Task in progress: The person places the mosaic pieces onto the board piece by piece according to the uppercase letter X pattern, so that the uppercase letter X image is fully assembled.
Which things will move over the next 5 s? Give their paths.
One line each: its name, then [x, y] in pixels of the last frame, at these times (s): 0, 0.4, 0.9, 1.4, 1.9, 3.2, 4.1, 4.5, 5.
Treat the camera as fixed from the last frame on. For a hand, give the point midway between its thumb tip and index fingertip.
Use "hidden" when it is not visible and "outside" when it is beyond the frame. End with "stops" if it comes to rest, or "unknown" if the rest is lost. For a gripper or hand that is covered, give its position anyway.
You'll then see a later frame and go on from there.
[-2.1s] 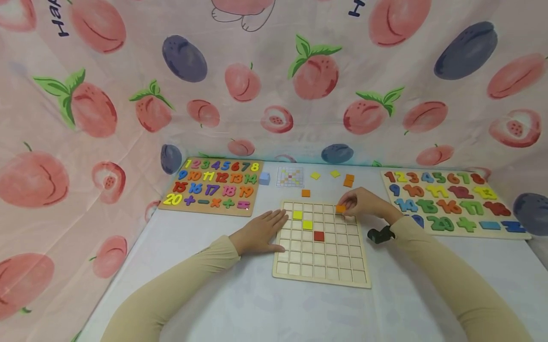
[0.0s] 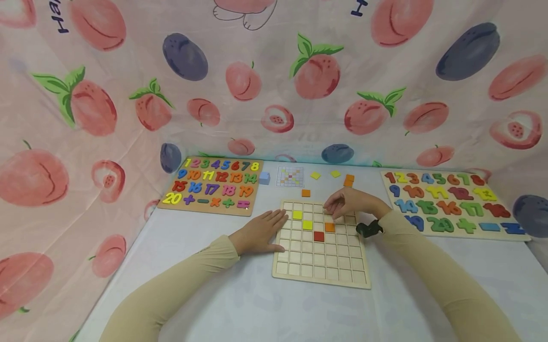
orange square tile: [306, 193] [306, 193] [306, 193] [306, 193] [306, 193] [331, 202] [340, 218] stops
right hand: [329, 213] [321, 196] [312, 192] [310, 195] [309, 195] [333, 204] [343, 219] stops

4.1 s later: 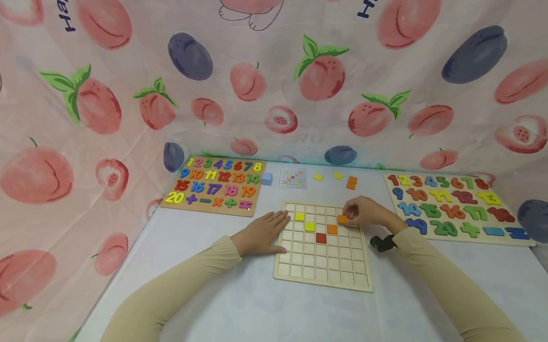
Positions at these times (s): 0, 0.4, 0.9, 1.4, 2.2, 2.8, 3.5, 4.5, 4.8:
right hand: [346, 221] [346, 223] [346, 221] [346, 221] [348, 205] [353, 183] [351, 187] [349, 191] [349, 192]

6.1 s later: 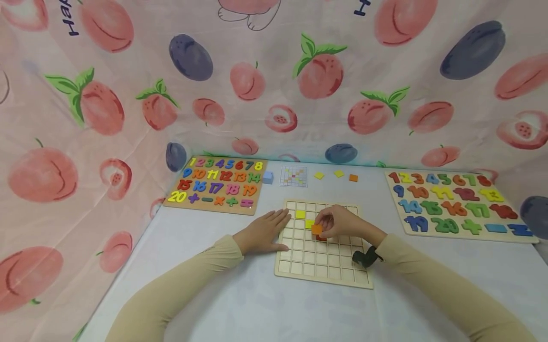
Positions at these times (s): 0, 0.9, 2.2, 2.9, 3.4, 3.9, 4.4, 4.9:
orange square tile: [317, 229] [311, 244] stops
right hand: [319, 232] [314, 245] [331, 213] [353, 177] [356, 172] [353, 175] [353, 179] [353, 183]

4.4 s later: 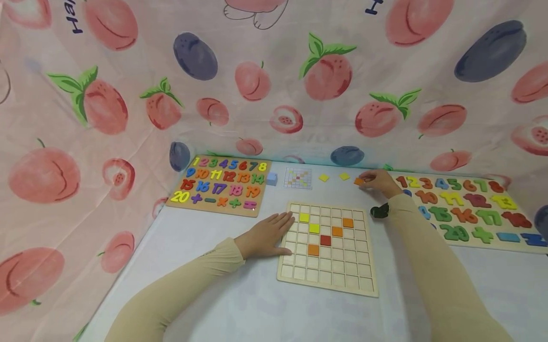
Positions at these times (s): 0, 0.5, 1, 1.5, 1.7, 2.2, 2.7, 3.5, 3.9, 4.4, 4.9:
orange square tile: [360, 181] [359, 186] [360, 189] [360, 190] [362, 190] [359, 192] [342, 203] [315, 235] [306, 247] [303, 255] [301, 259]
right hand: [360, 182] [359, 186] [360, 190] [362, 192] [363, 192] [361, 193] [344, 204] [318, 237] [308, 248] [305, 257] [305, 259]

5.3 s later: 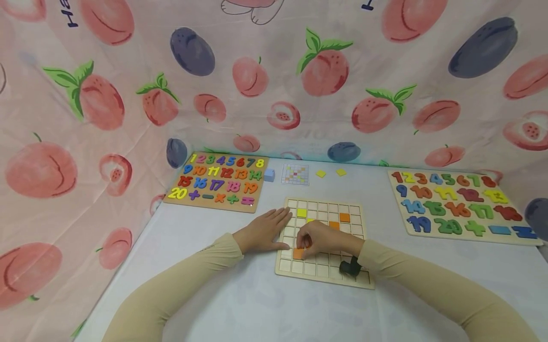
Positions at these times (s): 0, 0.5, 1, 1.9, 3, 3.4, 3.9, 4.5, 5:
right hand: [302, 253] [302, 253] [301, 254] [310, 241] [336, 172] [343, 169] [340, 173] [344, 179] [344, 180]

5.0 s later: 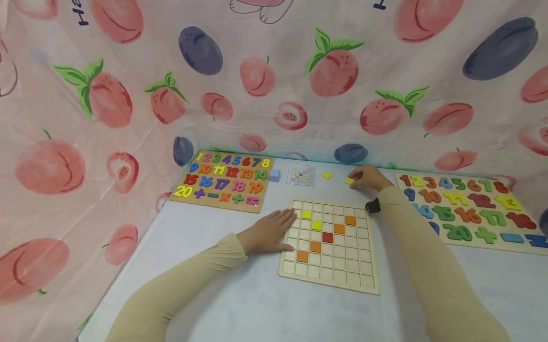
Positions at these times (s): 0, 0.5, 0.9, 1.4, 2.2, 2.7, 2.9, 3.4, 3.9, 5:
yellow square tile: [349, 181] [351, 183] [352, 188] [347, 202] [341, 242] [341, 249] stops
right hand: [350, 182] [353, 185] [355, 190] [349, 204] [344, 244] [343, 250] [342, 250] [342, 251] [342, 234] [337, 172]

